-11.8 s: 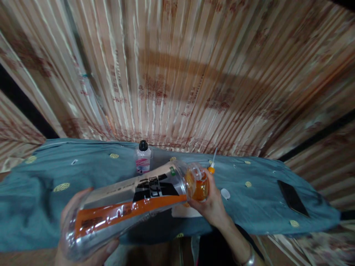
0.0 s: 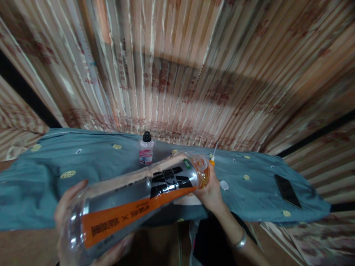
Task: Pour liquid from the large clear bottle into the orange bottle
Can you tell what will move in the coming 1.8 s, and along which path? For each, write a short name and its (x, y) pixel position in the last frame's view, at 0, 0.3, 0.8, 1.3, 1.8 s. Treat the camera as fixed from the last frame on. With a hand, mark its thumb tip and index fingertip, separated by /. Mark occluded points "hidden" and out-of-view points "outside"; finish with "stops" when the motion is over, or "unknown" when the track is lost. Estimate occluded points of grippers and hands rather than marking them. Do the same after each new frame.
large clear bottle with orange label: (139, 201) (142, 198) stops
left hand: (127, 227)/(86, 186) (133, 220)/(89, 178) (135, 218)/(90, 177) (130, 219)/(88, 180) (129, 216)/(89, 180)
right hand: (187, 184)/(201, 159) (189, 184)/(205, 156) (201, 183)/(205, 156) (187, 183)/(203, 157) (187, 182)/(202, 158)

